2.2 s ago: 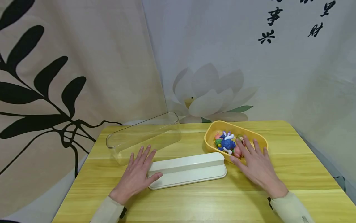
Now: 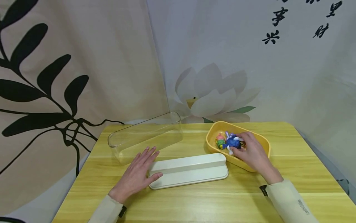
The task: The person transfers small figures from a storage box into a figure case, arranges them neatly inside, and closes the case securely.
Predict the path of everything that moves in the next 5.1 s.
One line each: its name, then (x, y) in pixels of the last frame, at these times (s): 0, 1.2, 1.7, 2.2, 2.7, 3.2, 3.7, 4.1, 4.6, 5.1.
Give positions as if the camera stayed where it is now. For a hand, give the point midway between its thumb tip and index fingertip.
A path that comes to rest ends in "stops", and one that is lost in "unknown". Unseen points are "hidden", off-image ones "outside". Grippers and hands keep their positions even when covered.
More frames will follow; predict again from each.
blue Stitch figure: (233, 142) (210, 161) (192, 173) (191, 173) (193, 174) (194, 174) (195, 172) (194, 174) (192, 179) (183, 176)
left hand: (157, 162) (158, 170) unknown
right hand: (230, 142) (207, 160) (190, 172) (188, 173) (189, 173) (192, 174) (192, 170) (202, 161) (203, 164) (204, 164)

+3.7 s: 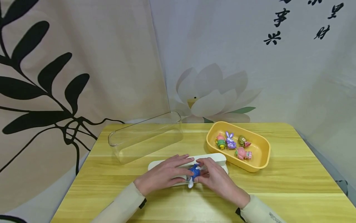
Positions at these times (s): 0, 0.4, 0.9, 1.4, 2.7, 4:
blue Stitch figure: (195, 172) (194, 174) (193, 179) (183, 176) (175, 172) (162, 172)
left hand: (185, 179) (185, 182) (188, 180) (178, 174) (168, 166) (163, 173)
right hand: (192, 170) (203, 161) (203, 164) stops

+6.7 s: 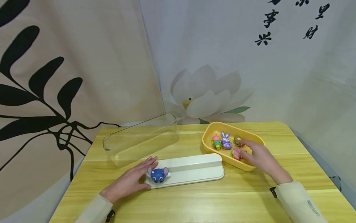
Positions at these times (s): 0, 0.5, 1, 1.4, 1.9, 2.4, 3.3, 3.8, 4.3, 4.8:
pink figure with green and white hat: (237, 154) (236, 153) (236, 151) (237, 150) (239, 147) (234, 149) (207, 165) (192, 172) (183, 173) (180, 174)
right hand: (234, 145) (231, 155) (231, 155) (232, 150) (234, 146) (232, 149) (204, 163) (189, 171) (181, 172) (178, 172)

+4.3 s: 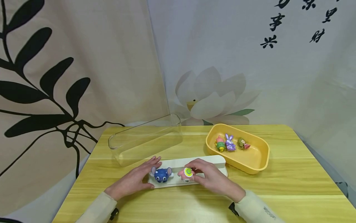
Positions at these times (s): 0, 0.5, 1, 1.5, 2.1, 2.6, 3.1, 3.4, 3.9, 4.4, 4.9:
right hand: (185, 173) (182, 172) (179, 173) (178, 173) (180, 171) (198, 164) (219, 154) (229, 148) (236, 142) (237, 140) (231, 144)

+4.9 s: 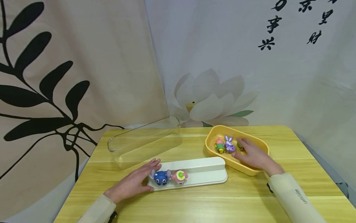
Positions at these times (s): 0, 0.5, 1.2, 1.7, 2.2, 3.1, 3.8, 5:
olive-haired figure in pink dress: (240, 146) (241, 147) (243, 147) (241, 148) (244, 148) (245, 148) (231, 154) (203, 171)
right hand: (231, 146) (230, 150) (236, 143) (234, 148) (236, 147) (238, 145) (223, 153) (197, 171)

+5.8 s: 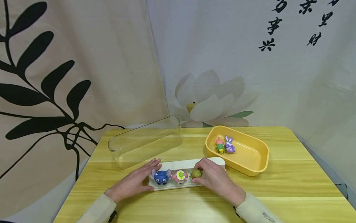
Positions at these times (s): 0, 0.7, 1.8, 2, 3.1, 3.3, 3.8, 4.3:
right hand: (191, 175) (190, 176) (194, 175) (193, 175) (220, 144) (221, 142) (223, 139) (225, 137)

